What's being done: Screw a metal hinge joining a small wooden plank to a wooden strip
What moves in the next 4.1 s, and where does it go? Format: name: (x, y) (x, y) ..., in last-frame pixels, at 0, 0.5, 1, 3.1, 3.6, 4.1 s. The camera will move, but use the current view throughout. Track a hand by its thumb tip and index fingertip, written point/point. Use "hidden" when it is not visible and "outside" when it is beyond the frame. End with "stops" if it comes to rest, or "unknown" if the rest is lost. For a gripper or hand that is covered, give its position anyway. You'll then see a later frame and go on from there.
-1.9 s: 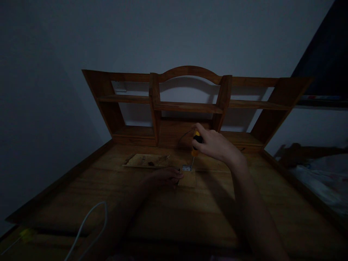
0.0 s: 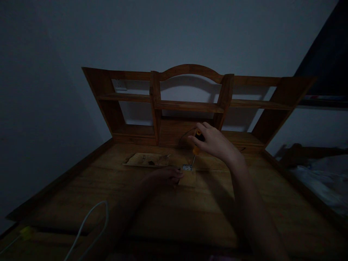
right hand: (193, 137)/(194, 132) (192, 137)/(193, 136) (193, 138)/(190, 130) (193, 139)/(193, 123) (192, 137)/(197, 134) (194, 140)/(190, 131)

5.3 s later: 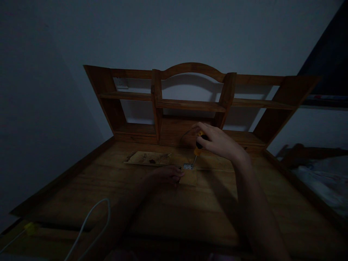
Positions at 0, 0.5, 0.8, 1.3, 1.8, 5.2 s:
yellow and black screwdriver: (198, 148) (195, 148) (194, 149) (198, 148) (200, 147) (230, 193)
right hand: (198, 136)/(192, 130) (193, 137)/(190, 138) (200, 141)/(191, 137) (192, 136)/(194, 131) (194, 135)/(197, 133) (240, 186)/(237, 178)

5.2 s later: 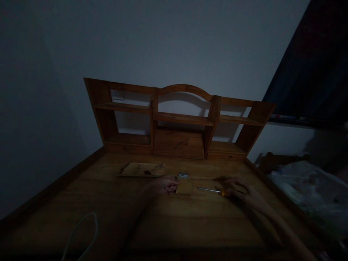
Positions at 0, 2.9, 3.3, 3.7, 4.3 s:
small wooden plank with metal hinge: hidden (183, 186) (183, 169) (184, 167) (184, 185)
right hand: (229, 189)/(226, 183) (191, 195)/(187, 179) (189, 168)/(191, 168) (187, 163)/(190, 164) (191, 193)/(193, 169)

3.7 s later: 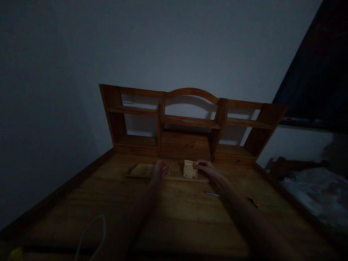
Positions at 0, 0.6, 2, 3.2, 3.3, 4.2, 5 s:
yellow and black screwdriver: (247, 201) (247, 201) (247, 201) (243, 203) (243, 203) outside outside
small wooden plank with metal hinge: (190, 170) (191, 189) (192, 188) (191, 189) (191, 189) (236, 192) (249, 195)
long wooden strip: (178, 173) (180, 173) (184, 172) (183, 173) (185, 173) (223, 176) (234, 178)
right hand: (194, 166)/(197, 168) (198, 197)/(200, 172) (204, 191)/(199, 177) (243, 203)/(238, 191) (245, 208)/(239, 195) outside outside

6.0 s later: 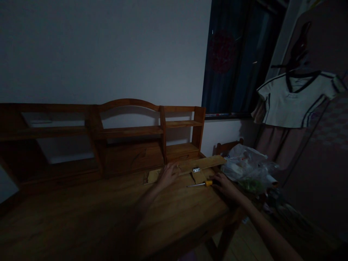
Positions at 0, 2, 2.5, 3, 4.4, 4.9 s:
yellow and black screwdriver: (209, 183) (206, 181) (205, 182) (211, 182) (181, 165) (165, 165)
small wooden plank with metal hinge: (199, 176) (199, 176) (199, 176) (200, 177) hidden (126, 201)
long wooden strip: (188, 167) (186, 166) (186, 166) (187, 168) hidden (117, 188)

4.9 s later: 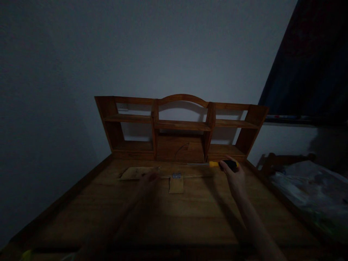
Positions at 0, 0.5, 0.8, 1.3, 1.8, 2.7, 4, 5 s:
yellow and black screwdriver: (215, 165) (199, 166) (200, 163) (183, 145) (184, 151) (181, 152) stops
left hand: (159, 176)/(159, 175) (175, 174)/(171, 184) (175, 179)/(172, 185) (173, 179)/(172, 184) stops
right hand: (221, 162)/(226, 156) (206, 163)/(204, 165) (207, 162)/(207, 164) (182, 138)/(189, 135) (181, 144)/(186, 140) (178, 147)/(183, 142) (179, 141)/(184, 141) (181, 143)/(178, 135)

